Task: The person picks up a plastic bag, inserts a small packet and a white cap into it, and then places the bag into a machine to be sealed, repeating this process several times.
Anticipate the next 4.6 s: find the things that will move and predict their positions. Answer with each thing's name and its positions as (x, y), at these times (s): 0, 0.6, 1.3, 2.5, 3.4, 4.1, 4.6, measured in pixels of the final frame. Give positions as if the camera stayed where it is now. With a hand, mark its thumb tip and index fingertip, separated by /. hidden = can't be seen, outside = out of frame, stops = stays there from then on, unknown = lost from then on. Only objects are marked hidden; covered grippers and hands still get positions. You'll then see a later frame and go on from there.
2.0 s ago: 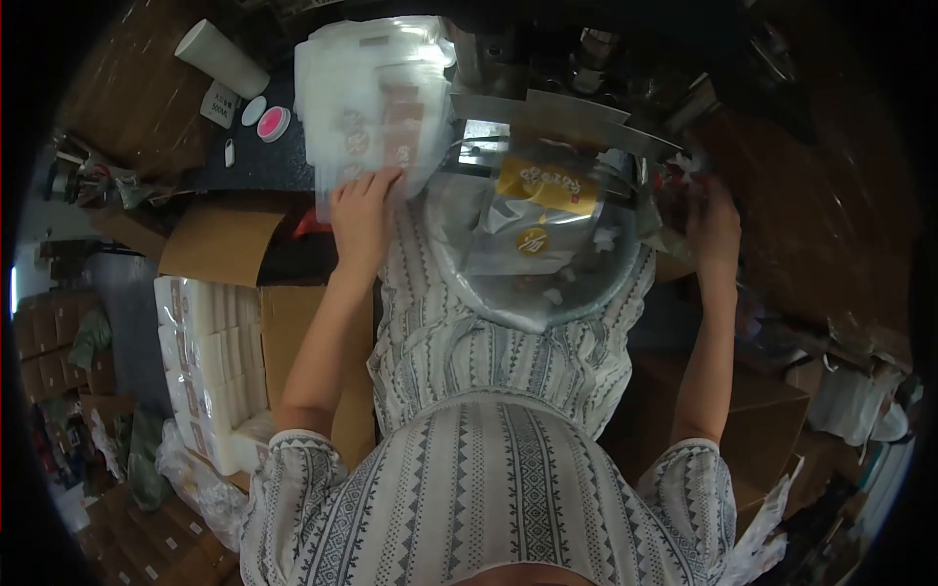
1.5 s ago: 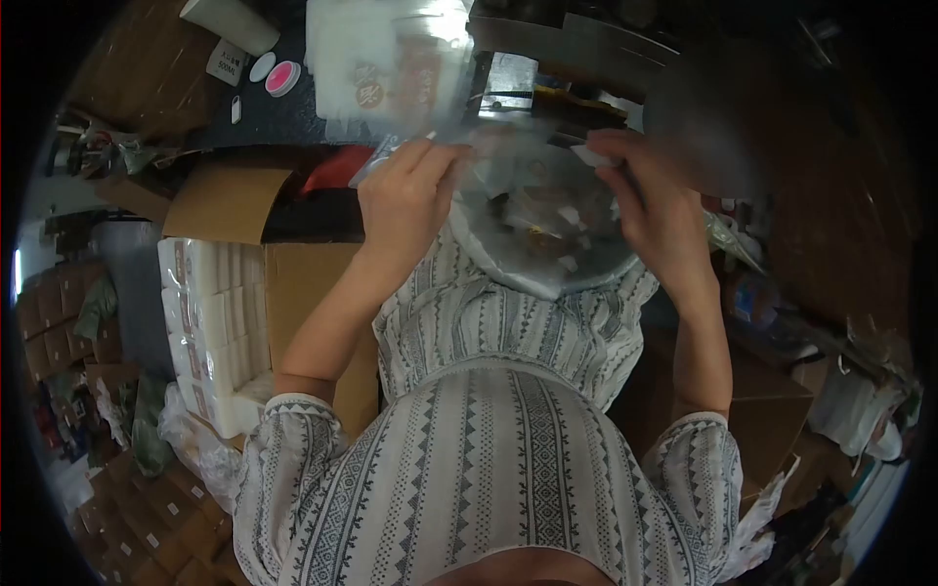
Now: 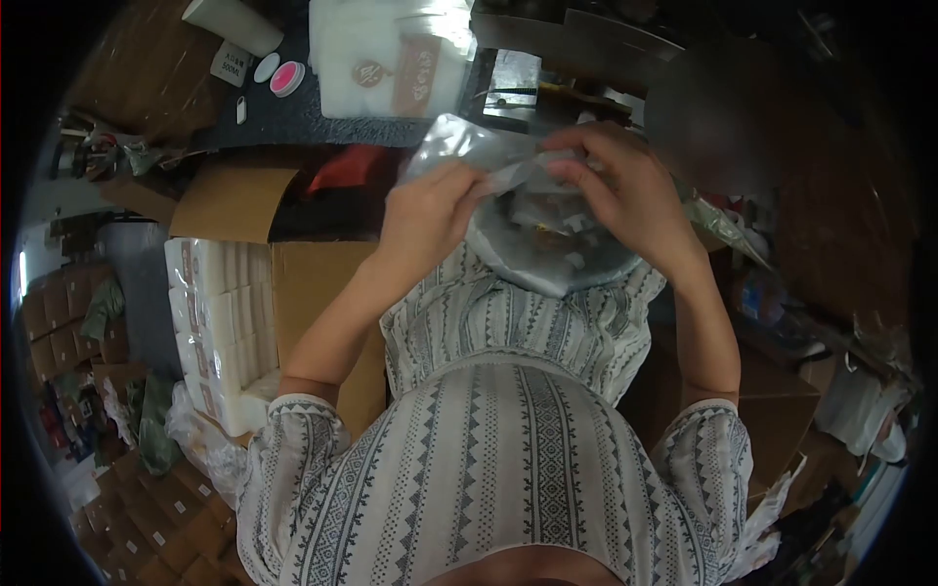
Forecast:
clear printed plastic pouch: (484, 158) (563, 168) hidden hidden hidden hidden hidden
clear printed plastic pouch: hidden (389, 57) (377, 66) (566, 173) hidden hidden hidden
clear printed plastic pouch: hidden hidden hidden (374, 66) (498, 162) (569, 179) hidden
clear printed plastic pouch: hidden hidden hidden hidden (389, 79) (394, 85) (494, 153)
white plastic spout cap: (554, 158) (641, 123) hidden hidden hidden hidden hidden
white plastic spout cap: hidden hidden (729, 174) (646, 125) hidden hidden hidden
white plastic spout cap: hidden hidden hidden hidden (581, 164) (642, 121) hidden
left hand: (480, 182)/(478, 174) (514, 101)/(523, 111) (418, 103)/(391, 73) (501, 91)/(472, 72) (506, 188)/(499, 181) (453, 124)/(431, 96) (486, 174)/(476, 167)
right hand: (561, 170)/(554, 141) (725, 215)/(725, 193) (723, 179)/(729, 154) (698, 152)/(699, 128) (596, 175)/(584, 148) (699, 172)/(700, 156) (591, 163)/(603, 151)

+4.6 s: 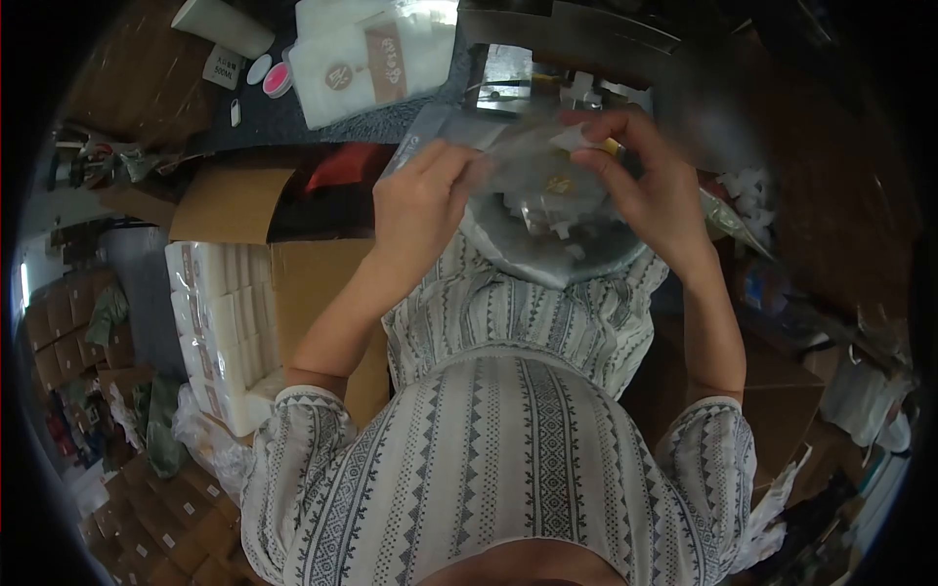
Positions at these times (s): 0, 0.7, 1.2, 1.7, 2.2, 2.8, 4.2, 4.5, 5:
clear printed plastic pouch: (484, 146) (560, 171) (572, 164) hidden hidden hidden hidden hidden hidden
clear printed plastic pouch: (366, 66) (366, 66) (390, 100) (477, 148) (561, 181) (560, 180) hidden hidden hidden
clear printed plastic pouch: hidden hidden hidden hidden (381, 76) (446, 145) (563, 161) hidden hidden
clear printed plastic pouch: hidden hidden hidden hidden hidden hidden (426, 109) (452, 129) (550, 184)
white plastic spout cap: (573, 138) (641, 108) (641, 108) hidden hidden hidden hidden hidden hidden
white plastic spout cap: hidden hidden hidden (561, 157) (634, 116) hidden hidden hidden hidden
left hand: (478, 168)/(469, 161) (569, 114)/(569, 127) (415, 135)/(409, 124) (491, 181)/(495, 170) (559, 118)/(559, 123) (433, 152)/(430, 146) (400, 121)/(396, 117) (436, 144)/(434, 138) (549, 179)/(546, 180)
right hand: (584, 153)/(596, 141) (683, 155)/(690, 128) (711, 158)/(714, 143) (580, 168)/(567, 139) (729, 173)/(729, 155) (581, 149)/(575, 121) (712, 166)/(711, 146) (702, 154)/(703, 130) (622, 129)/(630, 110)

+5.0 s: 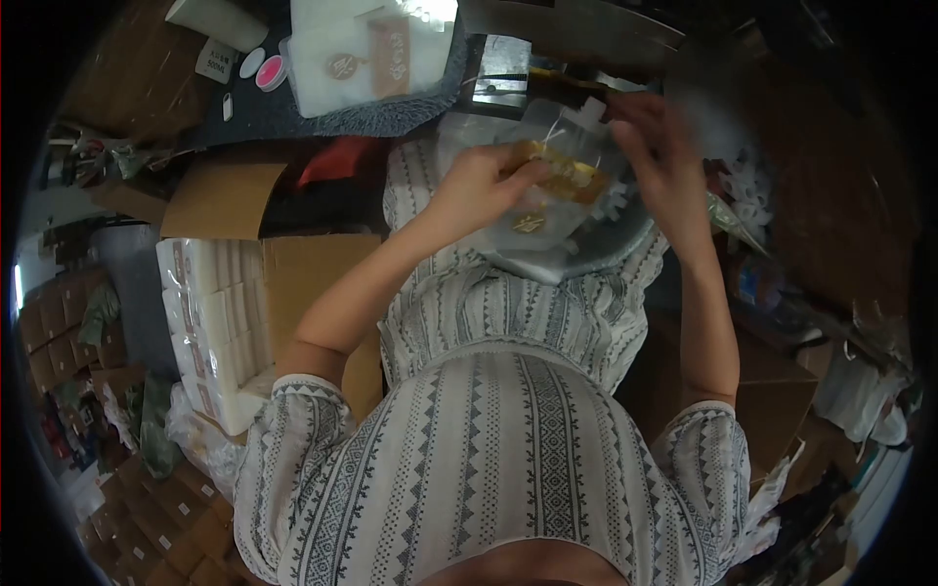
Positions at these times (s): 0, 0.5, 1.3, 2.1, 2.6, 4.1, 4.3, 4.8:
clear printed plastic pouch: (545, 179) (561, 162) hidden hidden hidden hidden hidden hidden
clear printed plastic pouch: (369, 56) (368, 57) (532, 163) (562, 161) hidden hidden hidden hidden
clear printed plastic pouch: hidden hidden (368, 56) (398, 117) (525, 164) (560, 160) hidden hidden
clear printed plastic pouch: hidden hidden hidden hidden (369, 51) (408, 110) (468, 138) (557, 175)
white plastic spout cap: (589, 113) (637, 107) hidden hidden hidden hidden hidden hidden
white plastic spout cap: hidden hidden (578, 119) (637, 105) hidden hidden hidden hidden
white plastic spout cap: hidden hidden hidden hidden (568, 128) (637, 107) hidden hidden
white plastic spout cap: hidden hidden hidden hidden hidden hidden (584, 135) (634, 103)
left hand: (545, 174)/(542, 175) (444, 71)/(419, 45) (518, 176)/(521, 163) (402, 131)/(397, 122) (534, 179)/(528, 171) (409, 134)/(406, 125) (456, 151)/(454, 145) (564, 125)/(561, 136)
right hand: (620, 124)/(628, 106) (692, 143)/(687, 129) (583, 129)/(589, 100) (683, 154)/(681, 133) (590, 134)/(576, 112) (708, 159)/(707, 138) (585, 153)/(586, 120) (652, 152)/(656, 121)

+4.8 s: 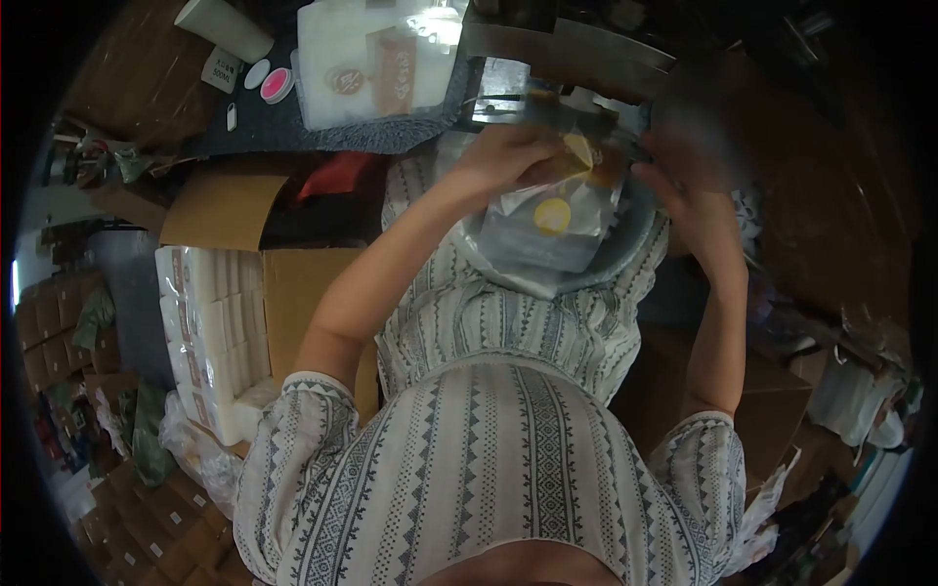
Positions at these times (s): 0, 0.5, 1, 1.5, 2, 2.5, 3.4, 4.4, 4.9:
clear printed plastic pouch: (375, 66) (392, 98) (456, 150) (556, 183) (561, 182) hidden hidden hidden hidden
clear printed plastic pouch: hidden hidden (378, 65) (378, 65) (384, 110) (524, 178) (557, 176) hidden hidden
clear printed plastic pouch: hidden hidden hidden hidden hidden (383, 59) (392, 107) (555, 190) (557, 181)
clear printed plastic pouch: hidden hidden hidden hidden hidden hidden hidden (385, 58) (384, 139)
white plastic spout cap: hidden hidden (597, 153) (630, 122) (630, 122) hidden hidden hidden hidden
white plastic spout cap: hidden hidden hidden hidden hidden (577, 145) (629, 126) hidden hidden
left hand: (561, 145)/(558, 155) (442, 141)/(428, 103) (456, 164)/(455, 159) (558, 134)/(557, 145) (420, 146)/(413, 119) (517, 192)/(515, 188) (408, 146)/(408, 116) (555, 132)/(551, 141) (411, 151)/(409, 141)
right hand: (646, 170)/(649, 141) (697, 163)/(699, 153) (616, 166)/(603, 143) (683, 170)/(687, 141) (675, 177)/(679, 149) (580, 159)/(579, 133) (683, 159)/(689, 147) (695, 149)/(700, 133) (632, 169)/(635, 137)

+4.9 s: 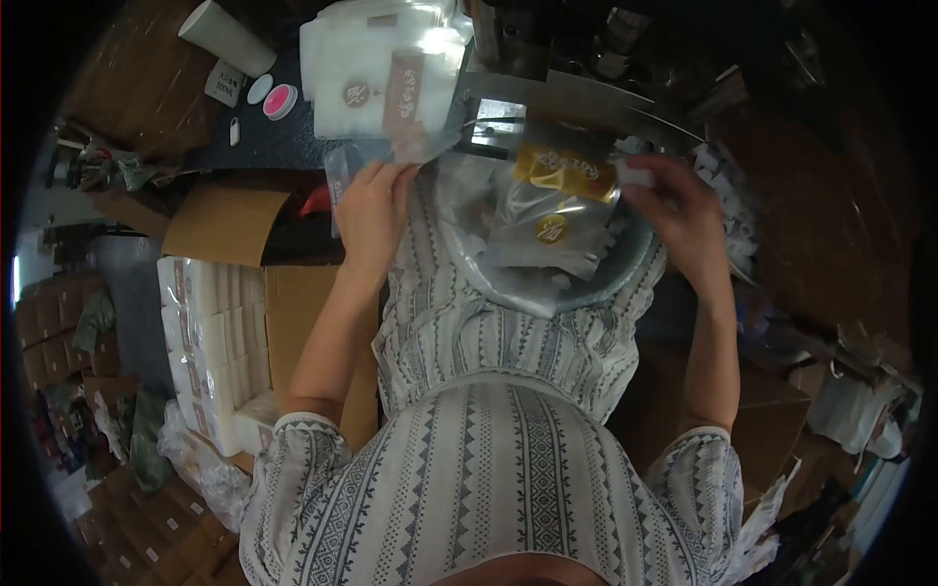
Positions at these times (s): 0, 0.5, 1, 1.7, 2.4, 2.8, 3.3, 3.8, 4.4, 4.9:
clear printed plastic pouch: (384, 161) (448, 176) (549, 216) (554, 209) hidden hidden hidden hidden hidden hidden
clear printed plastic pouch: hidden (384, 81) (384, 81) (374, 96) (422, 156) (469, 177) (549, 223) (555, 205) hidden hidden
clear printed plastic pouch: hidden hidden hidden hidden hidden (376, 102) (376, 102) (392, 131) (518, 203) (556, 207)
white plastic spout cap: (633, 174) (549, 173) (625, 146) (625, 146) hidden hidden hidden hidden hidden hidden
white plastic spout cap: hidden hidden hidden hidden hidden (604, 181) (626, 147) (626, 147) hidden hidden
white plastic spout cap: hidden hidden hidden hidden hidden hidden hidden hidden (568, 173) (630, 145)
left hand: (411, 174)/(409, 163) (435, 198)/(438, 186) (546, 164)/(548, 167) (411, 84)/(390, 55) (405, 179)/(406, 175) (455, 197)/(454, 186) (549, 175)/(545, 186) (436, 169)/(418, 138) (507, 219)/(505, 213) (448, 111)/(419, 85)
right hand: (628, 193)/(632, 160) (557, 191)/(552, 161) (629, 192)/(629, 162) (685, 199)/(688, 192) (691, 197)/(692, 176) (597, 203)/(601, 168) (641, 187)/(642, 154) (691, 196)/(694, 183) (565, 202)/(558, 162) (695, 209)/(697, 186)

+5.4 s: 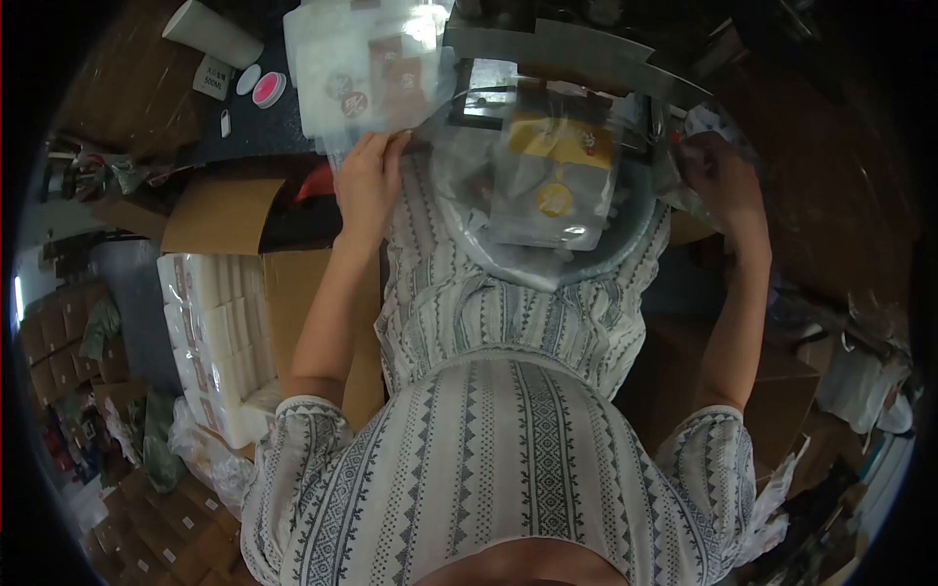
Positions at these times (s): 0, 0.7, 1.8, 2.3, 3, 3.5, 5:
clear printed plastic pouch: (378, 105) (494, 171) (552, 175) hidden hidden hidden hidden
clear printed plastic pouch: hidden (374, 89) (376, 119) (530, 173) (555, 167) hidden hidden
clear printed plastic pouch: hidden hidden hidden (366, 70) (378, 118) (372, 109) (546, 180)
white plastic spout cap: hidden (582, 164) (626, 114) hidden hidden hidden hidden
white plastic spout cap: hidden hidden hidden (568, 126) (627, 111) hidden hidden
left hand: (401, 146)/(401, 131) (513, 201)/(510, 193) (402, 149)/(394, 130) (526, 190)/(526, 188) (413, 156)/(398, 129) (412, 131)/(402, 127) (412, 161)/(408, 156)
right hand: (692, 168)/(694, 150) (583, 183)/(585, 152) (687, 146)/(691, 137) (574, 155)/(570, 125) (689, 157)/(693, 138) (625, 147)/(638, 136) (578, 153)/(565, 127)

